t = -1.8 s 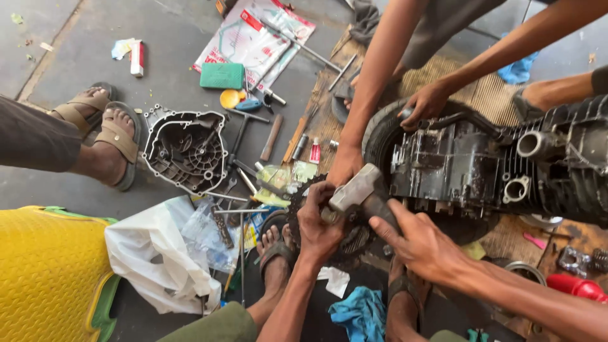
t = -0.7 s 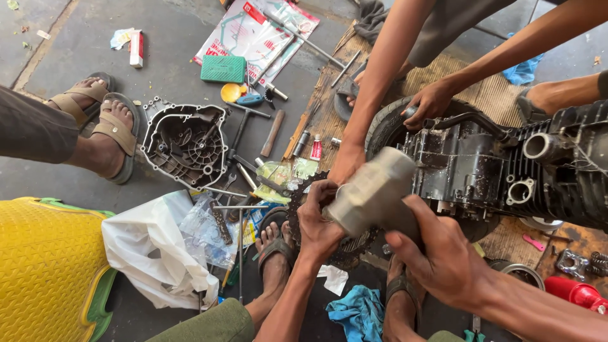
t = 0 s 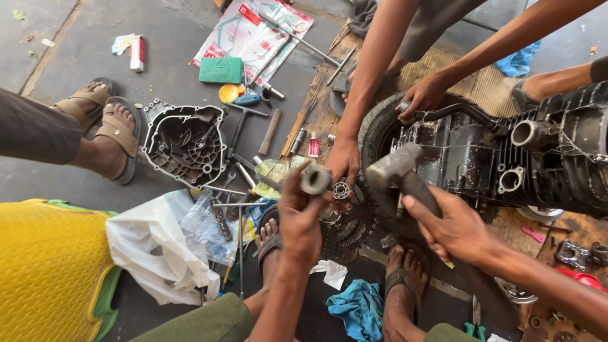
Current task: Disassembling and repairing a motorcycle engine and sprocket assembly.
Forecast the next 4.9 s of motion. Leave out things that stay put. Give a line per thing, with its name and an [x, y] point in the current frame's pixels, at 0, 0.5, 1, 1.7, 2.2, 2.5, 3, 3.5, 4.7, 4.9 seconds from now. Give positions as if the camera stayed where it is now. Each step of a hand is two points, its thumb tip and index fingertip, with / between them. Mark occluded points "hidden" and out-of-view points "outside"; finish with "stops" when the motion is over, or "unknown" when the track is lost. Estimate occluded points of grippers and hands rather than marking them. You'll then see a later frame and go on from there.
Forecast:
short sledge hammer: [416, 190] [426, 269] [443, 267] [442, 263] [447, 286] [443, 278] [425, 269] [421, 269] [398, 194] [407, 194]
wide dark socket: [315, 180] [368, 283] [365, 286] [360, 289] stops
slim steel socket: [298, 141] [298, 141] [298, 141] [298, 141] [308, 138] [313, 148] [334, 187] [346, 188] [334, 186] [330, 186]
left hand: [328, 195]/[314, 163] [364, 294]/[369, 265] [373, 296]/[379, 274] [263, 225]/[258, 218] [303, 149]/[302, 148] [305, 135]/[302, 133] [334, 190]/[338, 177] [328, 190]/[340, 176] [328, 186]/[345, 172] [327, 186]/[344, 172]
right hand: [404, 202]/[411, 214] [455, 292]/[432, 254] [479, 283]/[450, 255] [472, 285]/[452, 249] [466, 294]/[457, 264] [473, 301]/[457, 267] [457, 290]/[435, 254] [449, 292]/[432, 254] [397, 190]/[385, 205] [405, 194]/[375, 180]

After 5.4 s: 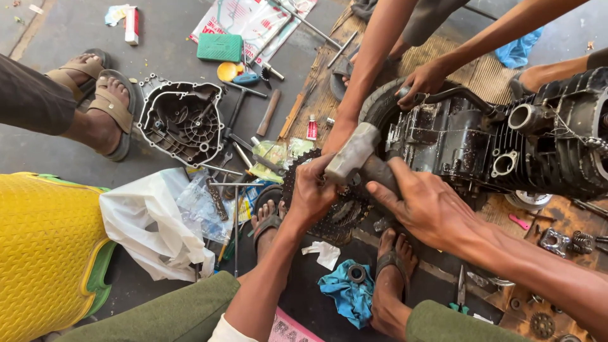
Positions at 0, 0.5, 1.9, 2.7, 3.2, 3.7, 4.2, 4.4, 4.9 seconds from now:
short sledge hammer: [375, 169] [403, 168] [386, 166] [380, 168] [374, 173] [397, 163] [391, 176] [391, 178] [388, 181]
slim steel socket: [343, 163] [341, 164] hidden hidden hidden [319, 157] [334, 179] [335, 177] [334, 174]
left hand: [333, 175]/[341, 156] [335, 172]/[343, 155] [329, 174]/[346, 162] [331, 172]/[345, 163] [343, 177]/[342, 159] [327, 166]/[323, 158] [348, 175]/[325, 172] [344, 169]/[323, 166] [344, 166]/[324, 156]
right hand: [366, 187]/[396, 185] [393, 194]/[415, 170] [381, 178]/[402, 181] [370, 184]/[395, 180] [371, 193]/[389, 184] [385, 173]/[405, 178] [378, 191]/[395, 193] [381, 194]/[393, 192] [376, 195]/[388, 190]

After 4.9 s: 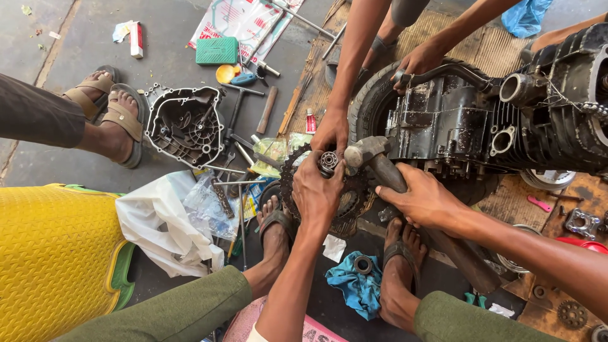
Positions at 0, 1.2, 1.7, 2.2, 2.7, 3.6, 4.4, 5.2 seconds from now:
short sledge hammer: [388, 174] [391, 175] [391, 175] [394, 171] [392, 170] [358, 163] [366, 159] [409, 243]
slim steel socket: [325, 171] [315, 149] [328, 159] [332, 155] [333, 154] hidden hidden [325, 168]
left hand: [341, 162]/[321, 153] [332, 150]/[330, 141] [333, 162]/[342, 149] [340, 162]/[344, 147] [342, 161]/[343, 147] [338, 164]/[336, 157] [328, 166]/[328, 147] [333, 177]/[331, 162]
right hand: [374, 190]/[389, 183] [377, 191]/[393, 187] [378, 191]/[394, 187] [377, 183]/[397, 189] [374, 183]/[394, 190] [357, 181]/[382, 170] [365, 177]/[382, 168] [389, 238]/[397, 250]

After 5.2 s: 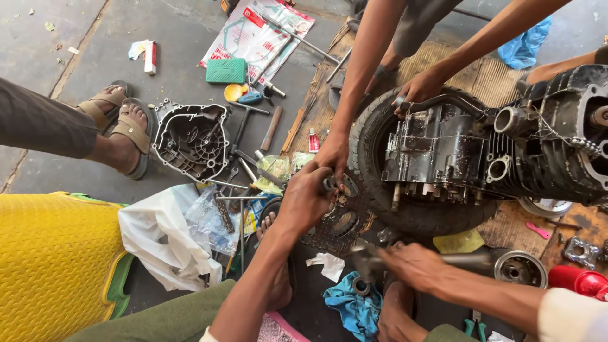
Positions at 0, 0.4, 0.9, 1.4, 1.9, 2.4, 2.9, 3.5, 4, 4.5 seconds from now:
short sledge hammer: [409, 261] [374, 266] [348, 291] stops
slim steel socket: [328, 183] [292, 227] [262, 318] outside outside outside outside outside outside [285, 340]
steel camshaft: hidden [348, 221] [361, 305] outside [401, 309] [390, 326] [390, 322] [385, 317] [382, 327] [390, 306]
small ball bearing: hidden [321, 218] [309, 290] [360, 333] [378, 301] [366, 311] [367, 309] [357, 299] [353, 308] [361, 292]
left hand: [335, 192]/[333, 177] [341, 236]/[329, 206] [339, 337]/[320, 284] outside/[348, 320] outside/[350, 304] outside/[350, 314] outside/[350, 312] [349, 330]/[343, 284] [345, 334]/[345, 291] [334, 314]/[328, 274]
right hand: [388, 255]/[396, 268] [359, 273]/[348, 257] [415, 263]/[379, 259] outside/[418, 302] [450, 280]/[440, 272] [441, 312]/[415, 281] [431, 315]/[418, 282] [411, 320]/[406, 283] [405, 334]/[402, 297] [411, 321]/[405, 283]

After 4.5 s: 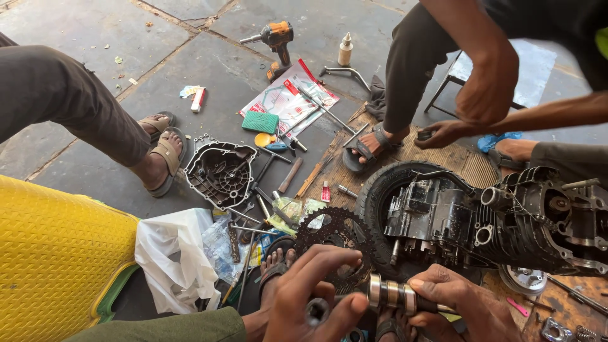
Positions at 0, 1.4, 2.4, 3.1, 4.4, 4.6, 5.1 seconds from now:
slim steel socket: [316, 311] [284, 331] outside [323, 312] hidden hidden hidden
steel camshaft: [401, 295] [400, 289] [415, 319] [407, 300] [341, 221] stops
small ball bearing: [374, 290] [374, 284] [385, 319] [382, 295] hidden hidden hidden
left hand: [360, 291]/[356, 262] [362, 314]/[359, 300] [380, 332]/[384, 294] [378, 312]/[370, 276] [336, 234]/[332, 212] [345, 225]/[336, 216] [349, 228]/[339, 210]
right hand: [415, 316]/[412, 282] [413, 315]/[413, 285] [425, 335]/[430, 293] [419, 324]/[423, 287] [355, 229]/[348, 207] [388, 248]/[391, 248] [426, 324]/[428, 321]

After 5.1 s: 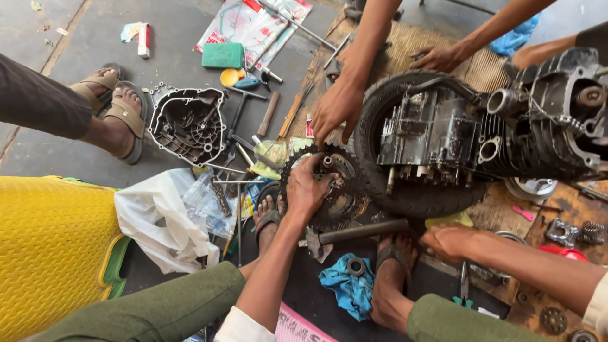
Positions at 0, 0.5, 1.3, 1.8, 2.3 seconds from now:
steel camshaft: [327, 166] [340, 149] [340, 149] [340, 149] hidden
small ball bearing: hidden hidden [541, 322] [523, 332] hidden
small white parts packet: hidden hidden [492, 301] [475, 301] [504, 282]
left hand: [337, 174]/[323, 155] [361, 276]/[348, 251] [343, 274]/[339, 246] unknown
right hand: [428, 253]/[431, 248] [408, 260]/[386, 244] [516, 317]/[531, 317] [481, 315]/[491, 318] [498, 288]/[501, 282]

